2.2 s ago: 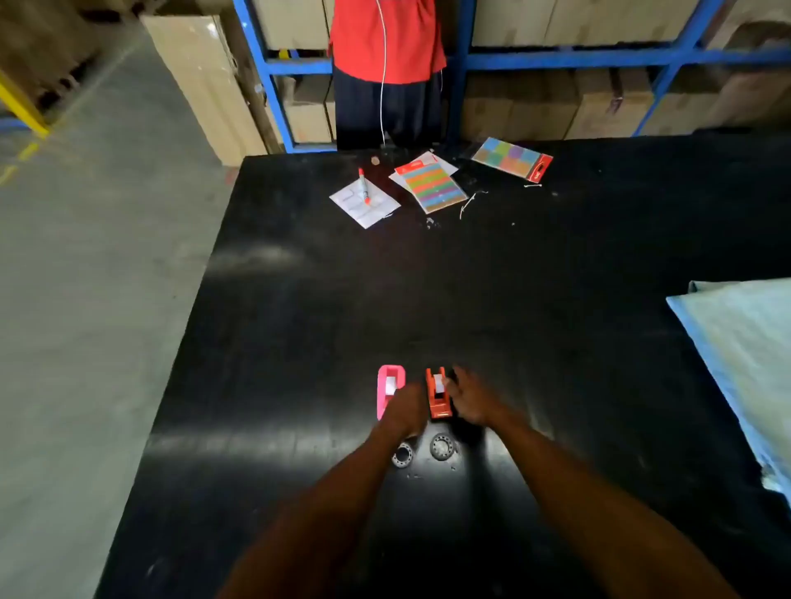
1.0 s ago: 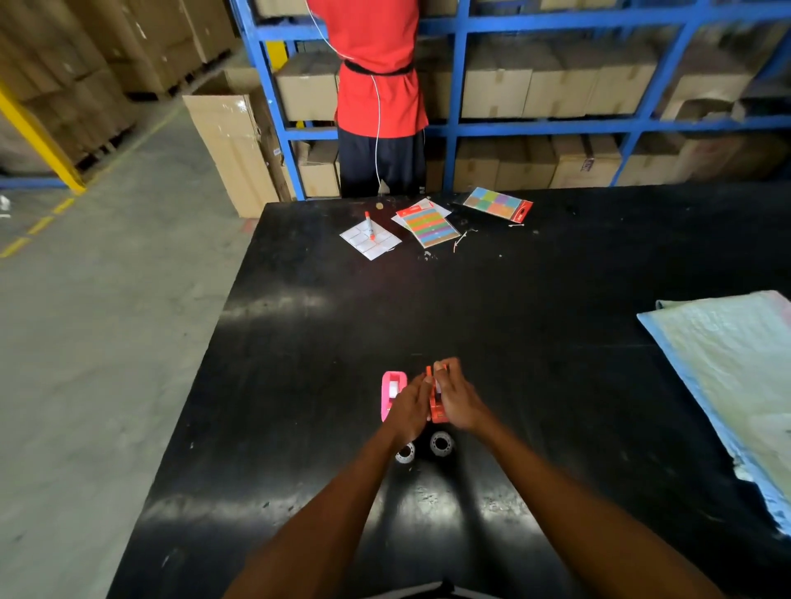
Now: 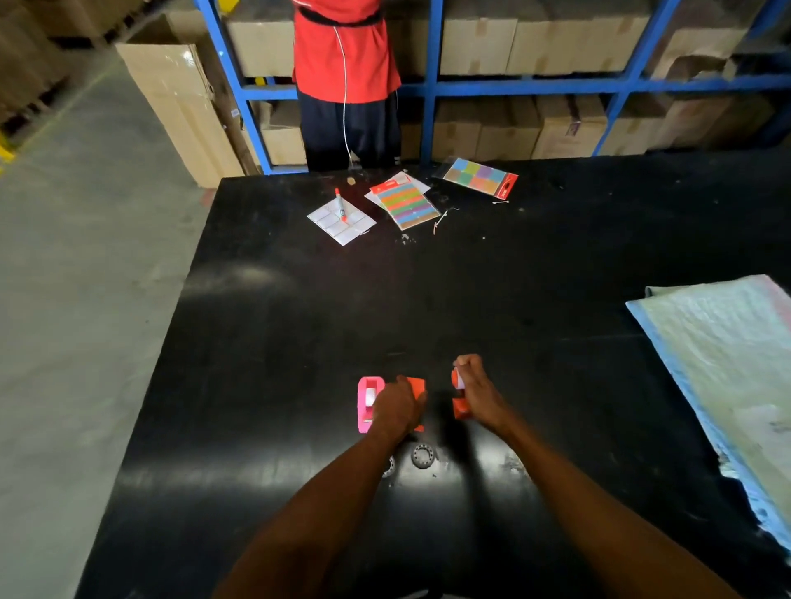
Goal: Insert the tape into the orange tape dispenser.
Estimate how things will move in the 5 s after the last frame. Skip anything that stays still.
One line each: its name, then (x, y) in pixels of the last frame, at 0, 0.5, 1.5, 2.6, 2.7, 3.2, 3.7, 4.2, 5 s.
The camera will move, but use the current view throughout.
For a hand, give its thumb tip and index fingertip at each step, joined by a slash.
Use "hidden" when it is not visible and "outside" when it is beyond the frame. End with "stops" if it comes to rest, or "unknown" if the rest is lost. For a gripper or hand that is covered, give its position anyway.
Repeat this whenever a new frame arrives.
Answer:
orange tape dispenser body: (460, 395) (451, 392) (483, 406) (466, 417) (467, 422) (456, 415) (458, 410) (465, 408) (463, 402)
orange dispenser side cover: (417, 398) (422, 389) (426, 398) (426, 398) (426, 398) (426, 398) (426, 398) (425, 386) (452, 397)
white tape core: (460, 379) (450, 377) (455, 395) (462, 453) stops
clear tape roll: (423, 457) (423, 457) (423, 457) (428, 449) (434, 438) (441, 403) (455, 392) (460, 394) (461, 386)
left hand: (425, 390)/(401, 386) (425, 387)/(394, 372) (460, 406)/(453, 397) (438, 453)/(432, 437) (444, 446)/(440, 433) (448, 423)/(443, 393) (438, 410)/(439, 369) (421, 401)/(406, 382) (447, 392)/(447, 380)
right hand: (458, 361)/(457, 375) (449, 356)/(444, 369) (487, 376)/(476, 379) (467, 391)/(456, 389) (469, 396)/(457, 394) (452, 388)/(441, 394) (461, 382)/(447, 383) (466, 380)/(454, 383) (468, 371)/(455, 376)

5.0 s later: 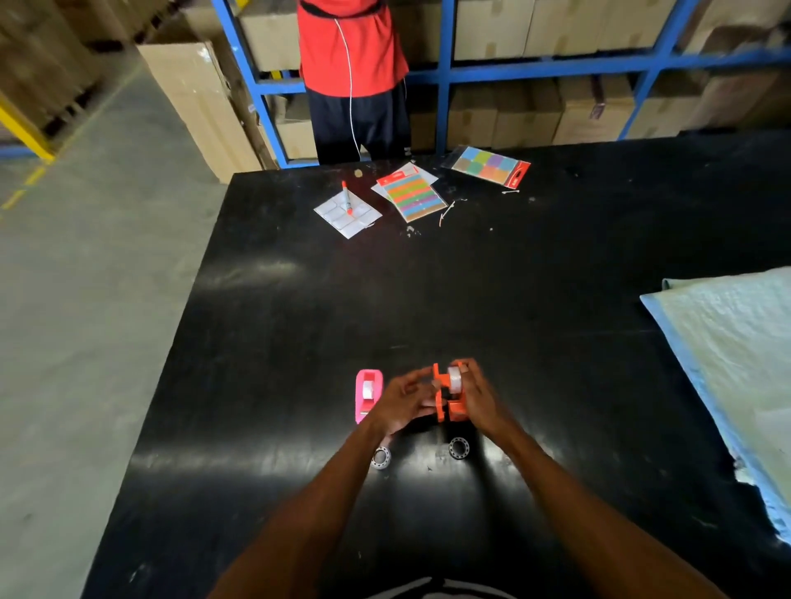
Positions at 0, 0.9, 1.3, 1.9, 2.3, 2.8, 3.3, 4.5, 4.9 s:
orange tape dispenser body: (456, 396) (403, 403) (382, 412) (352, 401) (345, 398) (346, 393) (364, 398) (365, 416) (359, 402)
orange dispenser side cover: (438, 392) (381, 410) (356, 422) (318, 412) (307, 416) (314, 414) (332, 419) (338, 436) (328, 421)
clear tape roll: (455, 380) (398, 391) (371, 403) (332, 399) (327, 391) (333, 392) (351, 395) (356, 411) (345, 396)
left hand: (439, 387)/(441, 374) (390, 382)/(398, 374) (365, 386)/(386, 386) (334, 373)/(366, 380) (327, 370)/(367, 376) (333, 371)/(375, 379) (353, 370)/(382, 386) (362, 389)/(383, 404) (347, 368)/(375, 390)
right hand: (462, 366)/(449, 370) (408, 372)/(394, 381) (389, 377)/(378, 376) (341, 409)/(334, 378) (330, 435)/(333, 405) (332, 423)/(339, 411) (356, 434)/(358, 413) (359, 449)/(355, 429) (353, 436)/(356, 416)

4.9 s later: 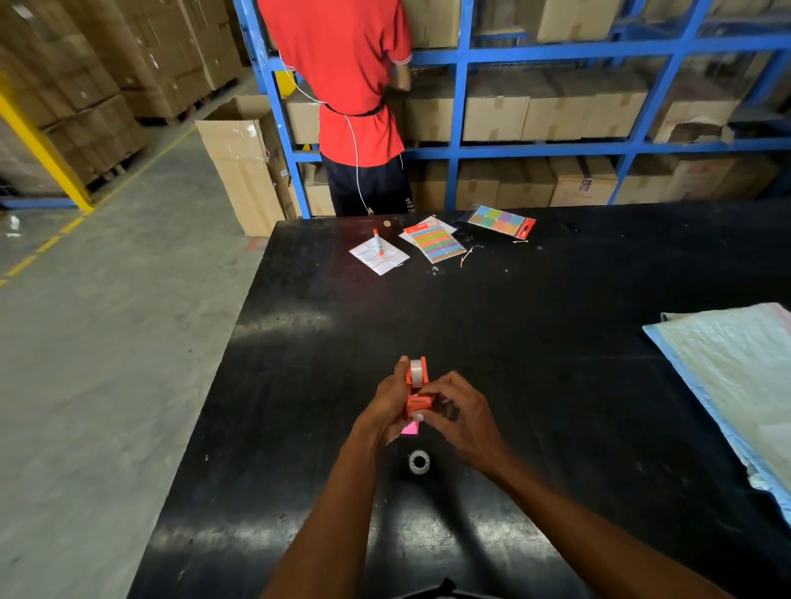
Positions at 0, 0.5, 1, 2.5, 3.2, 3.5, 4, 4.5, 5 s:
orange tape dispenser body: (418, 388) (417, 392) (411, 377) (407, 380) (414, 380) (434, 389) (466, 403) (461, 417) (462, 416)
orange dispenser side cover: (409, 384) (408, 389) (402, 373) (398, 374) (406, 377) (424, 385) (458, 402) (454, 416) (454, 416)
clear tape roll: (417, 372) (416, 376) (411, 364) (405, 364) (412, 367) (432, 374) (468, 390) (461, 402) (461, 403)
left hand: (407, 360)/(427, 384) (406, 365)/(429, 389) (396, 359)/(423, 367) (390, 357)/(412, 366) (399, 362)/(426, 374) (421, 363)/(447, 374) (462, 392)/(472, 393) (458, 404)/(463, 398) (453, 400)/(461, 395)
right hand: (417, 413)/(419, 396) (420, 415)/(419, 403) (416, 402)/(413, 388) (419, 361)/(420, 363) (422, 413)/(421, 415) (460, 380)/(453, 369) (474, 389)/(469, 379) (471, 394)/(462, 389) (479, 391)/(475, 411)

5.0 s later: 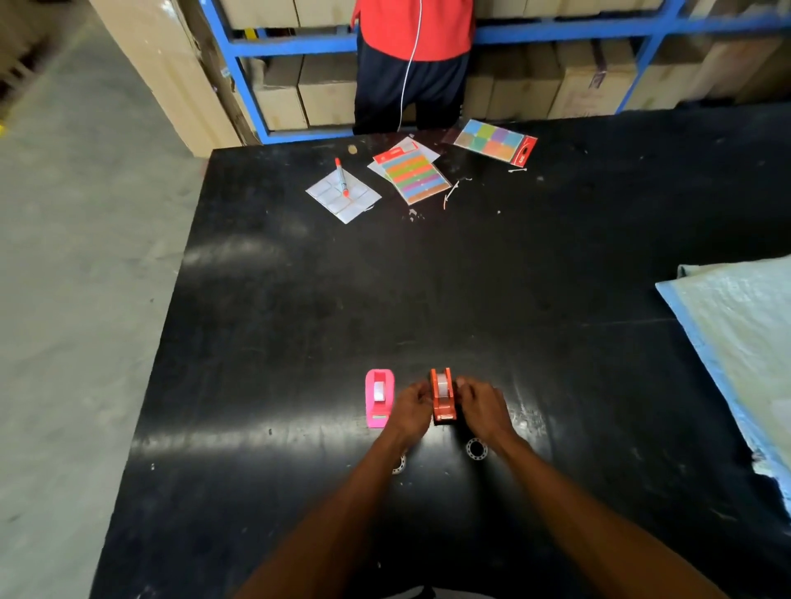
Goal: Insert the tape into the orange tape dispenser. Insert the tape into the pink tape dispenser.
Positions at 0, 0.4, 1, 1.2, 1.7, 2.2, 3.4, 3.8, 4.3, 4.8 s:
clear tape roll: (399, 464) (399, 464) (399, 464) (399, 464) (399, 464) (399, 464) (399, 464) (399, 464) (392, 458) (382, 430)
white tape core: (379, 392) (381, 393) (383, 389) (383, 390) (384, 388) (382, 387) (408, 444) (419, 460) (416, 464) (413, 469)
left hand: (431, 396)/(441, 387) (371, 407)/(383, 390) (370, 438)/(359, 365) (381, 431)/(370, 366) (384, 422)/(369, 363) (358, 426)/(346, 357) (367, 444)/(371, 441) (362, 439)/(365, 434) stops
right hand: (463, 381)/(457, 404) (451, 376)/(445, 388) (374, 389)/(375, 376) (375, 388)/(377, 376) (373, 394)/(376, 380) (380, 400)/(377, 384) (406, 448)/(411, 440) (425, 462)/(423, 449) (385, 471)/(386, 446) (373, 454)/(372, 428)

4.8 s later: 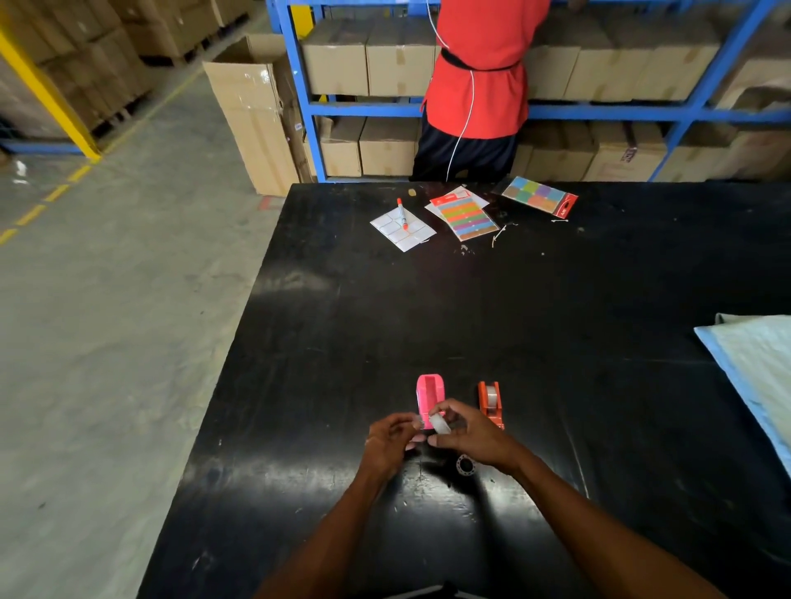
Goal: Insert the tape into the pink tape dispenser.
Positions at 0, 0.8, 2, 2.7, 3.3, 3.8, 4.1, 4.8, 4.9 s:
clear tape roll: (440, 425) (433, 421) (432, 406) (431, 407) (434, 415) (431, 408) (439, 404) (433, 391) (435, 392)
left hand: (419, 427)/(421, 423) (426, 426)/(427, 423) (423, 407)/(428, 409) (421, 411)/(425, 410) (426, 420)/(430, 419) (422, 413)/(427, 411) (427, 409)/(431, 407) (427, 401)/(420, 375) (431, 402)/(424, 379)
right hand: (434, 443)/(433, 420) (432, 437)/(434, 422) (431, 415)/(440, 392) (431, 417)/(429, 395) (432, 424)/(431, 406) (432, 417)/(438, 398) (439, 415)/(443, 390) (432, 393)/(429, 379) (432, 394)/(429, 380)

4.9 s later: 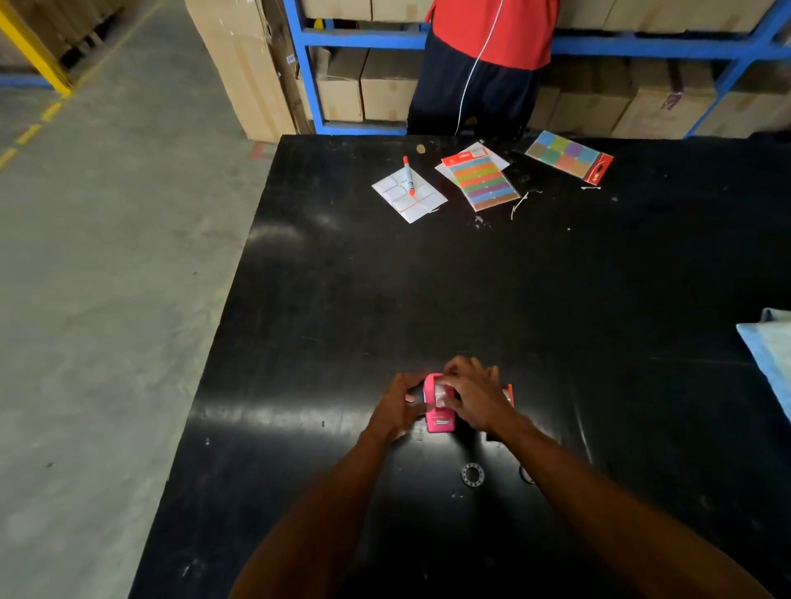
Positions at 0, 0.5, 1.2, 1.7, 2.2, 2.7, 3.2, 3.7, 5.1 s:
white tape core: (526, 474) (526, 474) (526, 474) (526, 474) (526, 474) (526, 474) (526, 474) (526, 474) (413, 440)
white tape core: (472, 474) (472, 474) (472, 474) (472, 474) (472, 474) (472, 474) hidden hidden (372, 428)
left hand: (437, 407)/(430, 379) (432, 411)/(428, 381) (432, 411)/(426, 379) (431, 411)/(426, 379) (433, 409)/(427, 378) (433, 410)/(427, 377) (432, 410)/(426, 379) (430, 403)/(425, 377) (377, 442)/(373, 419)
right hand: (439, 400)/(436, 382) (439, 396)/(436, 381) (444, 391)/(445, 397) (442, 398)/(444, 396) (443, 392)/(446, 395) (446, 421)/(446, 426) (445, 430)/(447, 440) (447, 458)/(450, 466) (417, 443)/(415, 434)

